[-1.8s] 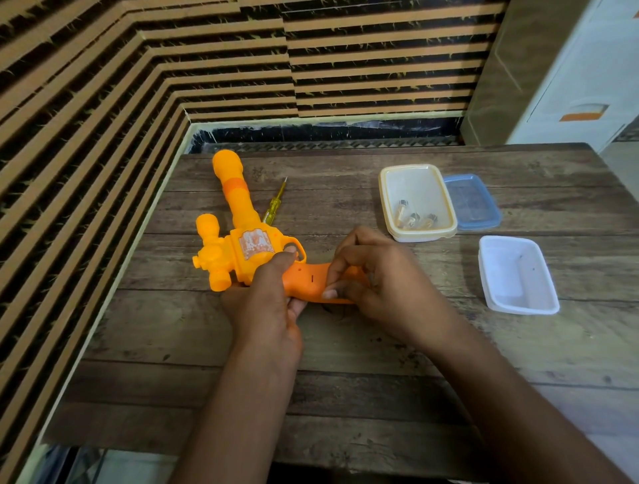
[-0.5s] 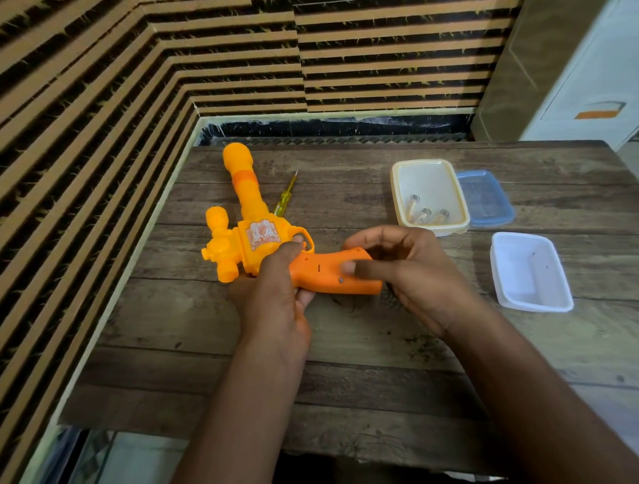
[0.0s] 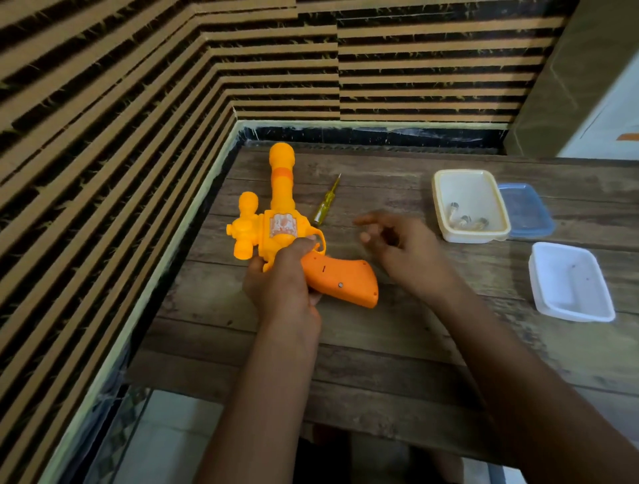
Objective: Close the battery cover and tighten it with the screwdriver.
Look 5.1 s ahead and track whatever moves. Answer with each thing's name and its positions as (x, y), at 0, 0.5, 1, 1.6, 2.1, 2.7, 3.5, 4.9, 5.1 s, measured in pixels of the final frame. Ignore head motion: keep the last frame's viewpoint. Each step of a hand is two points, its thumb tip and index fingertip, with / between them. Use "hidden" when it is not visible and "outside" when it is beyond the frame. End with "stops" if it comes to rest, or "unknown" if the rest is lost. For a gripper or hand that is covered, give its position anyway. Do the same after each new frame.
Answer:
orange and yellow toy gun: (283, 233) (275, 231) (318, 225) (330, 223) (328, 224) (328, 224) (330, 225) stops
yellow screwdriver: (326, 203) (330, 215) (384, 222) (423, 223) (411, 231) (399, 232) (384, 244) (388, 254) (390, 256)
left hand: (319, 236)/(289, 232) (307, 236)/(276, 232) (348, 233)/(327, 229) (370, 256)/(359, 238) (364, 242)/(355, 232) (364, 240)/(347, 233) (363, 244)/(351, 232) (363, 245)/(354, 230) (373, 243)/(361, 227)
right hand: (366, 233)/(355, 222) (342, 217)/(329, 207) (400, 241)/(374, 209) (413, 222)/(425, 213) (400, 236)/(399, 232) (381, 251)/(391, 237) (369, 261)/(380, 205) (397, 231)/(387, 213) (390, 227)/(387, 205)

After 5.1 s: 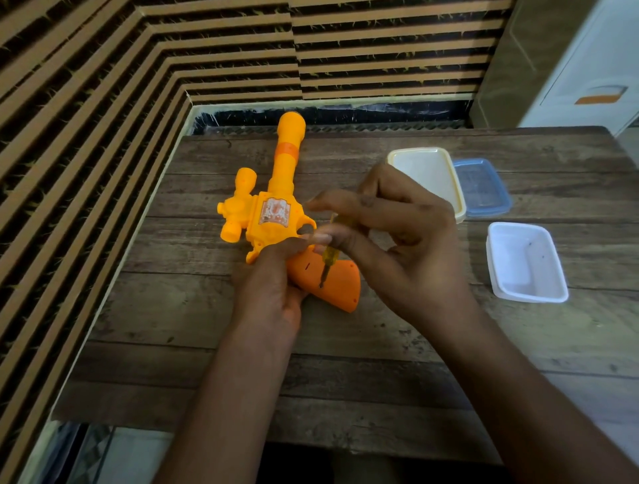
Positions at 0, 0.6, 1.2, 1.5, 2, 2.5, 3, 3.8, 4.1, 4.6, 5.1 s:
right hand: (320, 222)/(316, 197) (329, 221)/(324, 200) (341, 219)/(319, 196) (340, 212)/(324, 193) (343, 212)/(324, 198) (346, 224)/(320, 197) (339, 224)/(316, 207) (323, 226)/(314, 195) (337, 223)/(317, 212) (326, 227)/(311, 204) (316, 238)/(312, 210)

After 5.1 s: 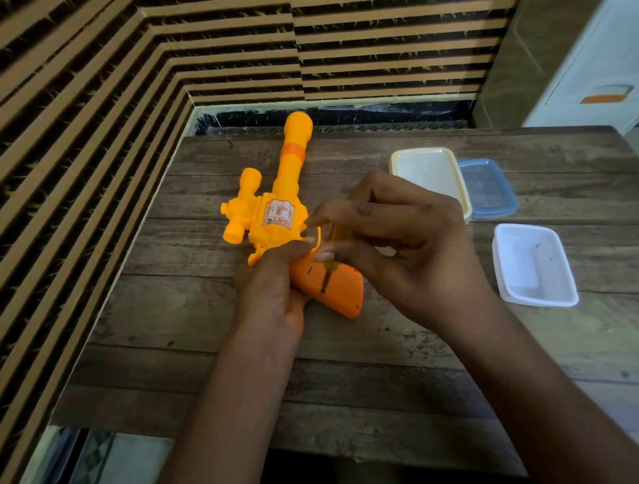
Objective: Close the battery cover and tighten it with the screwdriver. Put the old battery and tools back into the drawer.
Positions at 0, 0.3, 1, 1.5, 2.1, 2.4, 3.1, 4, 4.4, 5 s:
orange and yellow toy gun: (279, 220) (279, 220) (280, 221) (278, 219) (279, 218) (278, 219) (275, 222) (264, 232) stops
yellow screwdriver: (332, 251) (334, 252) (330, 253) (326, 260) (324, 254) (323, 253) (350, 209) (334, 212) (347, 212) (347, 212)
small white plastic tub: (534, 265) (534, 265) (534, 265) (534, 265) (534, 265) (534, 265) (534, 265) (534, 265) (534, 265) (516, 267)
left hand: (312, 246)/(302, 225) (319, 245)/(304, 225) (313, 248)/(304, 232) (306, 247)/(298, 229) (301, 257)/(307, 252) (303, 251)/(299, 232) (315, 243)/(296, 230) (283, 258)/(242, 240) (274, 236)/(205, 227) (415, 221)/(394, 207)
right hand: (320, 241)/(315, 213) (341, 236)/(316, 210) (335, 245)/(313, 214) (333, 236)/(319, 209) (320, 240)/(319, 204) (315, 244)/(315, 207) (365, 219)/(355, 191) (342, 258)/(327, 246) (365, 230)/(360, 220) (474, 218)/(505, 199)

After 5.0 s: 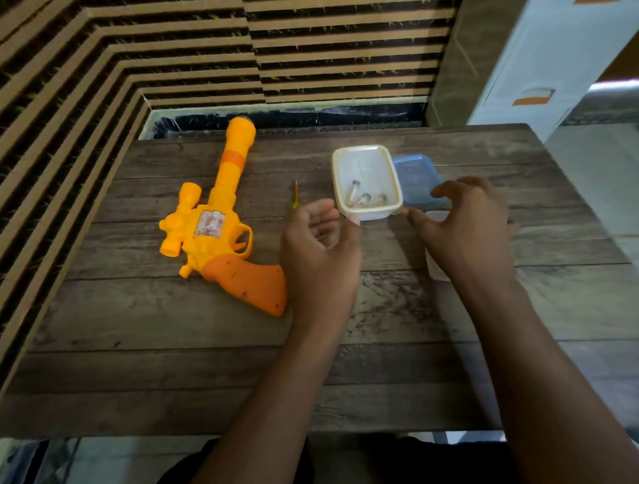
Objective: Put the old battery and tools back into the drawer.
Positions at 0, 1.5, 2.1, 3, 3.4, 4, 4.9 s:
yellow screwdriver: (296, 198) (296, 198) (296, 198) (296, 198) (296, 198) (296, 198) (309, 206)
small white plastic tub: (439, 250) (379, 257) (373, 258) (368, 255) (365, 258) (355, 240) (382, 226)
blue plastic lid: (418, 181) (428, 204) (389, 232) (368, 252) (365, 254) (356, 238) (375, 223)
left hand: (349, 212)/(331, 200) (355, 256)/(353, 249) (349, 248)/(350, 246) (345, 240)/(344, 247) (336, 235)/(343, 248) (325, 198)/(335, 218) (306, 221)/(289, 212)
right hand: (405, 208)/(433, 190) (407, 218)/(443, 200) (369, 251)/(398, 210) (366, 240)/(385, 225) (369, 246)/(382, 239) (382, 172)/(367, 233) (404, 169)/(406, 227)

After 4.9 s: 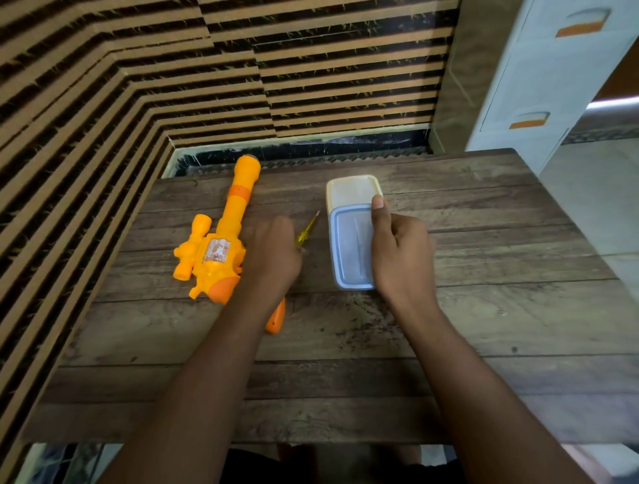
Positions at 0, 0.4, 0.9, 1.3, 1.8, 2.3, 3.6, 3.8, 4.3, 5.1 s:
yellow screwdriver: (306, 233) (270, 237) (286, 233) (275, 176) (233, 11) hidden hidden hidden hidden outside
small white plastic tub: (357, 250) (353, 240) (350, 233) (314, 173) outside hidden hidden hidden hidden outside
blue plastic lid: (357, 247) (353, 238) (350, 230) (313, 170) outside hidden hidden hidden hidden outside
cream tub containing batteries: (353, 193) (353, 193) (353, 193) (358, 209) (389, 39) hidden hidden hidden hidden outside
left hand: (303, 245)/(287, 238) (294, 268)/(290, 255) (342, 236)/(337, 244) (309, 179)/(309, 176) outside/(283, 53) unknown
right hand: (381, 198)/(385, 249) (384, 191)/(388, 248) (389, 154)/(388, 235) (363, 190)/(382, 214) (418, 13)/(439, 42) unknown

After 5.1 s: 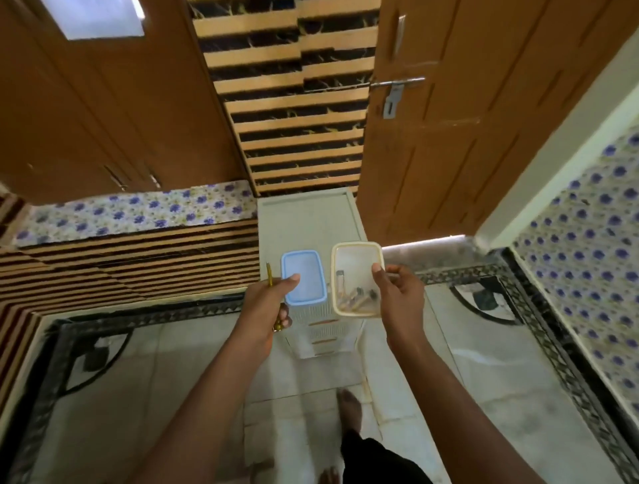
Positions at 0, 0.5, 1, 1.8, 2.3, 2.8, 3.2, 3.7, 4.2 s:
yellow screwdriver: (273, 294) (287, 250) (280, 249) (282, 251) (283, 256) stops
small white plastic tub: (304, 279) (307, 243) (302, 248) stops
blue plastic lid: (304, 277) (307, 241) (302, 246) stops
cream tub containing batteries: (357, 279) (344, 240) (336, 239) stops
white drawer flap with orange handle: (319, 316) (319, 316) (319, 316) (319, 316) (319, 316) (322, 312) (329, 336) (329, 321) (324, 305)
left hand: (299, 278)/(295, 286) (304, 241)/(301, 250) (298, 245)/(288, 252) (282, 252)/(276, 254) (291, 287)/(276, 271) (288, 285)/(275, 268) (289, 285)/(277, 269) (287, 288)/(276, 274) (286, 289)/(277, 276)
right hand: (378, 266)/(377, 269) (355, 227)/(360, 231) (345, 227)/(351, 230) (353, 258)/(360, 256) (329, 326)/(329, 318) (327, 338)/(323, 323) (348, 393)/(337, 374) (347, 341)/(340, 337) (334, 312)/(339, 303)

